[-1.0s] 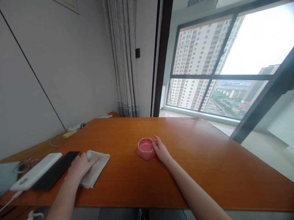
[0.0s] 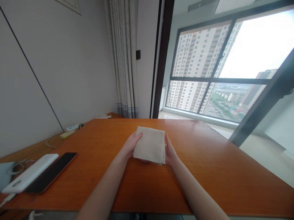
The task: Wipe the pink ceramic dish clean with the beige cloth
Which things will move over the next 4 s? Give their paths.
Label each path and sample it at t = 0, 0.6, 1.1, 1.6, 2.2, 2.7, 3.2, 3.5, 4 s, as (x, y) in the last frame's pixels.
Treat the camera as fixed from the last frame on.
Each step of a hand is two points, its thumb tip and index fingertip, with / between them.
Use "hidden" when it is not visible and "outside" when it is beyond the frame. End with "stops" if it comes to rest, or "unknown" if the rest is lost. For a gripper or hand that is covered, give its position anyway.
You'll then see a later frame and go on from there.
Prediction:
pink ceramic dish: (145, 151) (145, 151) (143, 149) (144, 144) (144, 141) (140, 143) (142, 143) stops
beige cloth: (150, 145) (164, 133) (147, 151) (148, 148) (149, 147) (145, 150) (146, 148) stops
left hand: (143, 133)/(144, 133) (138, 142)/(136, 141) (140, 144)/(141, 144) (142, 142)/(139, 136) (143, 144)/(136, 135) (138, 145)/(137, 134) (142, 144)/(136, 134) (140, 145)/(136, 132) (141, 143)/(133, 134)
right hand: (165, 135)/(151, 141) (163, 140)/(160, 135) (145, 160)/(146, 157) (147, 154)/(146, 152) (147, 152)/(145, 153) (144, 156)/(142, 156) (146, 155)/(141, 152) (146, 156)/(142, 153) (144, 154)/(142, 153)

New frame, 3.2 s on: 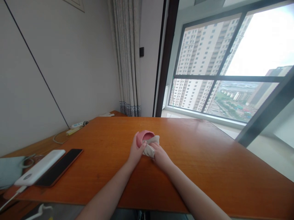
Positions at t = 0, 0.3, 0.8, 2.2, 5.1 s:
pink ceramic dish: (146, 141) (144, 140) (146, 139) (145, 140) (151, 145)
beige cloth: (151, 146) (150, 146) (151, 146) (150, 147) (161, 141)
left hand: (146, 142)/(139, 132) (144, 143)/(139, 130) (145, 141)/(136, 132) (144, 141)/(137, 132) (142, 136)/(149, 137)
right hand: (150, 153)/(145, 149) (150, 154)/(146, 150) (148, 152)/(145, 151) (149, 152)/(148, 152) (159, 142)/(156, 136)

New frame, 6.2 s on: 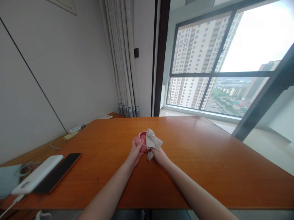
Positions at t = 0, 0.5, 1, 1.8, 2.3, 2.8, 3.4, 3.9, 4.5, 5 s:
pink ceramic dish: (144, 142) (148, 150) (146, 142) (143, 142) (147, 146) (145, 142) (146, 145) (148, 149) (145, 142) (143, 140)
beige cloth: hidden (154, 144) (154, 140) (147, 142) (154, 141) (150, 142) (151, 142) (156, 143) hidden hidden
left hand: (144, 140)/(140, 136) (143, 140)/(150, 143) (141, 138)/(144, 134) (138, 136)/(140, 131) (140, 138)/(147, 137) unknown

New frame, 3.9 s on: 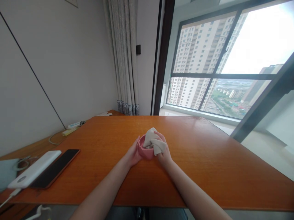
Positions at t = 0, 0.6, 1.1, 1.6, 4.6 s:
pink ceramic dish: (147, 147) (144, 140) (143, 137) (153, 144) (148, 143)
beige cloth: (155, 141) hidden hidden (161, 134) hidden
left hand: (142, 137)/(148, 136) (140, 136)/(142, 132) (140, 137)/(138, 133) (146, 140)/(144, 134) (141, 137)/(141, 137)

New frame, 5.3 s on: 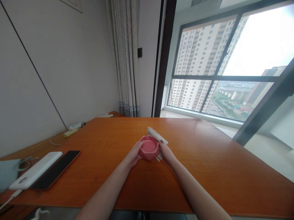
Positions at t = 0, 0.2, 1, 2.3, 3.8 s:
beige cloth: (158, 139) (158, 139) (159, 139) (158, 149) (163, 145)
left hand: (144, 141)/(146, 139) (144, 140)/(142, 135) (146, 142)/(146, 139) (141, 139)/(147, 140) (149, 146)/(151, 145)

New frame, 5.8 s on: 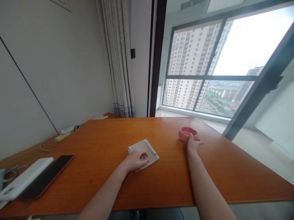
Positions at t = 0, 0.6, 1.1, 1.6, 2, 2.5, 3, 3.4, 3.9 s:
beige cloth: (144, 154) (144, 154) (144, 154) (143, 156) (143, 154) (139, 153) (138, 147) (138, 146) (141, 147)
left hand: (148, 161)/(149, 159) (149, 167)/(146, 159) (147, 164)/(144, 160) (144, 158)/(143, 159) (133, 140)/(134, 141) (119, 142)/(118, 141) (118, 149)/(117, 148) (118, 149)/(118, 143) (119, 149)/(122, 145)
right hand: (191, 134)/(199, 138) (191, 134)/(196, 138) (193, 137)/(192, 140) (194, 134)/(198, 134) (155, 151)/(158, 151) (160, 148)/(160, 148) (158, 148)/(155, 146) (156, 154)/(156, 153) (159, 152)/(162, 153)

